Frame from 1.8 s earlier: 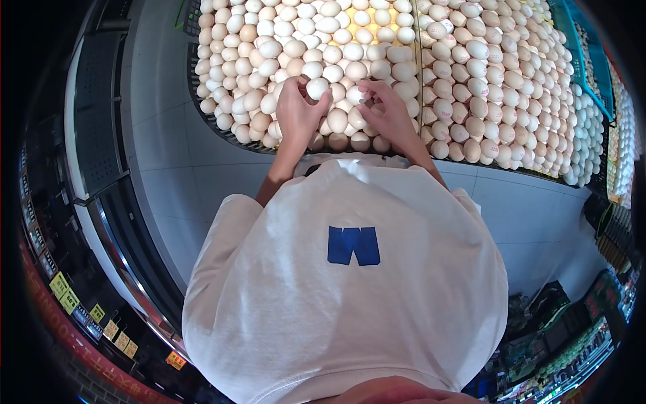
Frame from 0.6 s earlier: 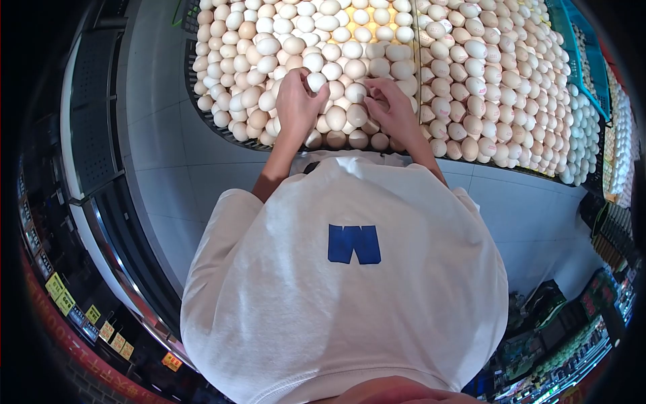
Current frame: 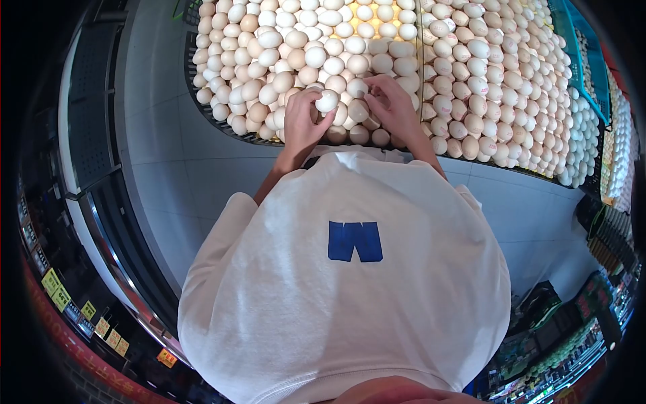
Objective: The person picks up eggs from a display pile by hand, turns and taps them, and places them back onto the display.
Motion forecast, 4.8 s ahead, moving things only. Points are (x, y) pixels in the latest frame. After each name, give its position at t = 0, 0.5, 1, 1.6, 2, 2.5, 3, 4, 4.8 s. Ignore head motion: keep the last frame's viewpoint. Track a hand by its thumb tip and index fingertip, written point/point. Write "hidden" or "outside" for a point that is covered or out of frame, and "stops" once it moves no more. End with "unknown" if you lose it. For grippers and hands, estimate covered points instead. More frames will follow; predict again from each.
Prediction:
white egg: (327, 100) (327, 102) (277, 77) (265, 76) stops
left hand: (335, 112)/(319, 95) (336, 111)/(321, 92) (286, 81)/(266, 71) (271, 81)/(257, 72) (263, 82)/(252, 74) (268, 69)/(264, 60) (264, 74)/(261, 65) (309, 95)/(294, 74) (304, 92)/(295, 76)
right hand: (367, 97)/(366, 83) (366, 99)/(363, 84) (366, 97)/(363, 83) (367, 97)/(364, 84) (366, 95)/(363, 82) (344, 23)/(342, 12) (332, 25)/(328, 13) (295, 77)/(310, 68) (346, 38)/(348, 40)

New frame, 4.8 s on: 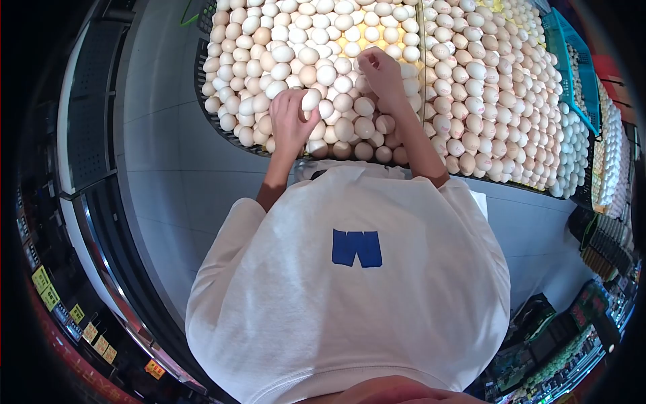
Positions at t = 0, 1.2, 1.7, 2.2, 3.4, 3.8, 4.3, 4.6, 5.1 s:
cream egg: hidden (311, 53) (290, 78) stops
left hand: (315, 107)/(307, 91) (306, 102)/(300, 91) (291, 105)/(289, 96) (291, 104)/(286, 92) (296, 87)/(283, 73) (295, 87)/(283, 72) (295, 85)/(282, 70) (289, 83)/(279, 71) (284, 84)/(277, 74)
right hand: (357, 58)/(358, 60) (315, 63)/(302, 44) (296, 89)/(281, 74) (299, 74)/(292, 61) (296, 59)/(276, 49) (296, 67)/(275, 57) (361, 6)/outside (365, 4)/outside (319, 53)/(309, 34)

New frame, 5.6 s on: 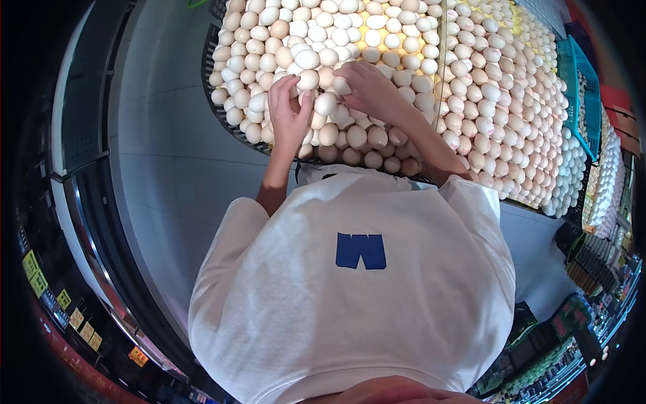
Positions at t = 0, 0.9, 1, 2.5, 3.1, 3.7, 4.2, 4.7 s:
light brown egg: hidden hidden hidden hidden hidden (409, 26) (396, 104) (394, 107)
right hand: (344, 98)/(333, 76) (386, 72)/(387, 58) (403, 50)/(405, 39) (373, 114)/(368, 94) (412, 11)/(417, 8) (406, 23)/(410, 14) (391, 116)/(395, 96) (423, 59)/(427, 50)

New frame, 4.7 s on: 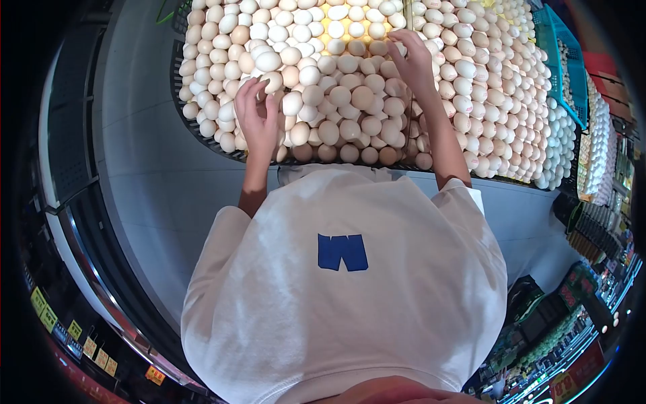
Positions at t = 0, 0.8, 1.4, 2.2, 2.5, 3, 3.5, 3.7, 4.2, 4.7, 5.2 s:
white egg: hidden hidden (320, 123) (308, 134) (309, 134) stops
white egg: hidden hidden hidden hidden hidden hidden hidden (383, 10) (335, 124) stops
left hand: (271, 97)/(265, 84) (270, 92)/(265, 79) (273, 117)/(268, 104) (299, 140)/(297, 127) (305, 147)/(299, 129) (307, 150)/(302, 129) (301, 144)/(300, 126) (301, 145)/(300, 125) (311, 148)/(305, 125) (314, 146)/(307, 125) (324, 137)/(322, 122)
right hand: (386, 44)/(390, 33) outside (322, 136)/(313, 119) (316, 144)/(303, 128) (317, 145)/(304, 128) (354, 59)/(352, 43) (387, 12)/(385, 4) (384, 13)/outside (338, 140)/(328, 121) (341, 137)/(334, 117) (368, 11)/(372, 1)

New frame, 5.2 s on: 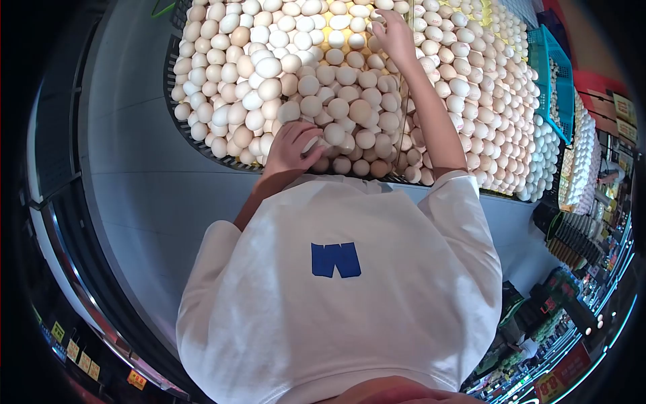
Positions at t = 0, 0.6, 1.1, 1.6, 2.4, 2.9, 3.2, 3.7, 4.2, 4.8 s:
white egg: hidden hidden (383, 123) (357, 132) stops
cream egg: hidden hidden hidden hidden hidden hidden hidden (411, 65) (385, 128) (382, 132)
left hand: (321, 149)/(320, 134) (311, 137)/(311, 129) (314, 142)/(315, 130) (312, 144)/(313, 134) (317, 145)/(320, 133) (326, 137)/(328, 124) (327, 137)/(329, 125) (318, 138)/(320, 127) (310, 144)/(313, 134) (307, 145)/(310, 135)
right hand: (372, 24)/(377, 15) outside (374, 133)/(389, 114) (350, 147)/(360, 127) (356, 145)/(366, 126) (401, 14)/(408, 3) outside (403, 68)/(412, 54) (377, 137)/(387, 124) (374, 142)/(383, 125)

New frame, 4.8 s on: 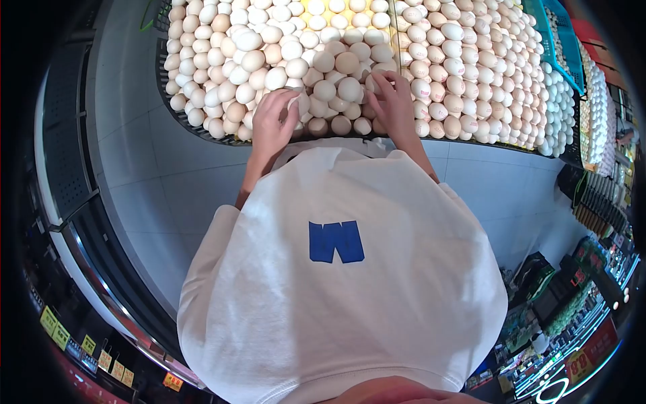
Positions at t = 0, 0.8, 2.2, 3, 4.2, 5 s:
cream egg: hidden hidden (394, 66) (372, 117) (366, 114) (366, 114)
left hand: (295, 104)/(296, 94) (290, 94)/(290, 84) (287, 96)/(288, 88) (292, 113)/(291, 103) (278, 112)/(277, 101) (282, 102)/(282, 92)
right hand: (369, 94)/(374, 74) outside (400, 66)/(398, 55) (368, 129)/(370, 112) outside outside

